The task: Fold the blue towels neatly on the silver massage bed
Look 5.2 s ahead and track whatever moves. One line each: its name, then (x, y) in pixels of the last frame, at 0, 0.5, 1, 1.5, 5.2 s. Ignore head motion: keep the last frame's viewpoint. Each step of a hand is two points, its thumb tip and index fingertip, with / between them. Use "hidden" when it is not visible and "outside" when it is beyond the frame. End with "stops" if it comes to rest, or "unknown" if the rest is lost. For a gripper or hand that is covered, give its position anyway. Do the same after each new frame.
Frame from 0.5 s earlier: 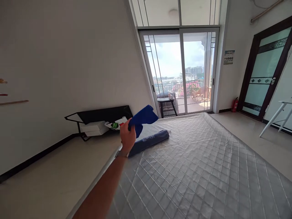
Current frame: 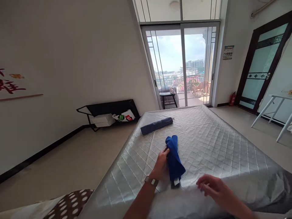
bright blue towel: (161, 126) (175, 158) (177, 158) (175, 157) (174, 153)
right hand: (198, 183)/(196, 184) (184, 170)/(181, 167) (184, 167)/(181, 167) (179, 179)/(176, 176) (228, 152)/(228, 156)

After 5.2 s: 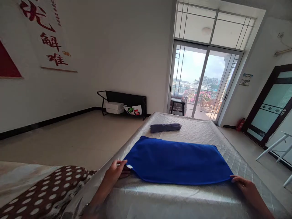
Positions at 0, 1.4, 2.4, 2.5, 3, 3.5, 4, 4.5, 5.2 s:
bright blue towel: (178, 161) (178, 166) (182, 168) (182, 168) (179, 166) stops
left hand: (127, 158)/(124, 161) (135, 157)/(135, 158) (152, 141)/(150, 137) (152, 141)/(150, 137) (155, 144)/(154, 139) (154, 144)/(153, 139) (152, 142)/(150, 138) (150, 142)/(149, 137) (149, 142)/(148, 137)
right hand: (232, 178)/(231, 183) (195, 150)/(194, 144) (216, 151)/(218, 148) (219, 151)/(220, 148) (166, 148)/(167, 142) (196, 149)/(196, 144) (214, 150)/(216, 146) (179, 146)/(178, 140) (204, 149)/(204, 145)

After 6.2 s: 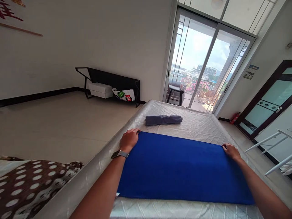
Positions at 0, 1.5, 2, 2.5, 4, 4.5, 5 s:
left hand: (138, 132)/(140, 131) (145, 137)/(144, 130) stops
right hand: (223, 145)/(221, 146) (195, 146)/(194, 140) (220, 147)/(221, 143) (172, 145)/(172, 137) unknown

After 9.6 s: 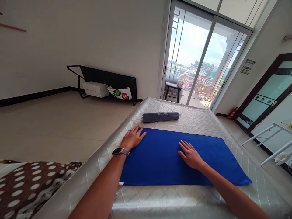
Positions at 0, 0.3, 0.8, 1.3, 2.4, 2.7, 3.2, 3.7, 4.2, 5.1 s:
right hand: (179, 151)/(178, 142) (194, 147)/(194, 140) (226, 150)/(225, 145) (201, 140)/(200, 135) (185, 152)/(186, 143) (213, 153)/(213, 148) (210, 157)/(209, 147) (213, 163)/(214, 153) (226, 160)/(226, 152) (218, 141)/(220, 137)

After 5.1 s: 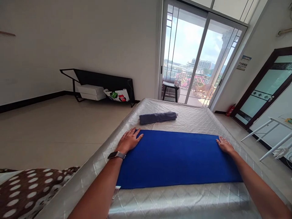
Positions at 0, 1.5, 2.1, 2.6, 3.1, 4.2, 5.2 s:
right hand: (216, 139)/(218, 135) (213, 137)/(214, 132) (164, 141)/(165, 134) (210, 140)/(211, 137) (205, 138)/(206, 132) (221, 146)/(225, 141) (215, 138)/(217, 134)

